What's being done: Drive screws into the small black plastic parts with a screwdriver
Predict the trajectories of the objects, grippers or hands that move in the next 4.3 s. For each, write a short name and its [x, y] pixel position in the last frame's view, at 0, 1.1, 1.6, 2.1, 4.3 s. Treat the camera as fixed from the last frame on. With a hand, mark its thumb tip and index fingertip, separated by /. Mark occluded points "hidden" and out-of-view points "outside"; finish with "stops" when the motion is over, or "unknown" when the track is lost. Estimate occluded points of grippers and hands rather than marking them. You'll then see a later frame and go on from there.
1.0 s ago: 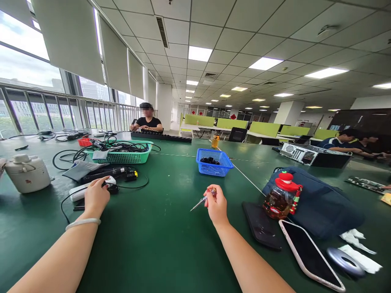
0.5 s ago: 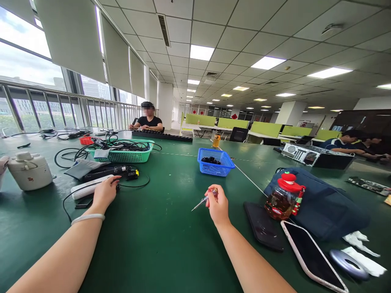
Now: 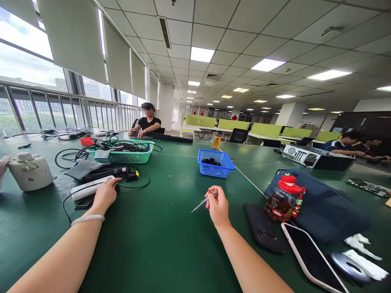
left hand: [114, 184]/[120, 179] [115, 192]/[122, 184] unknown

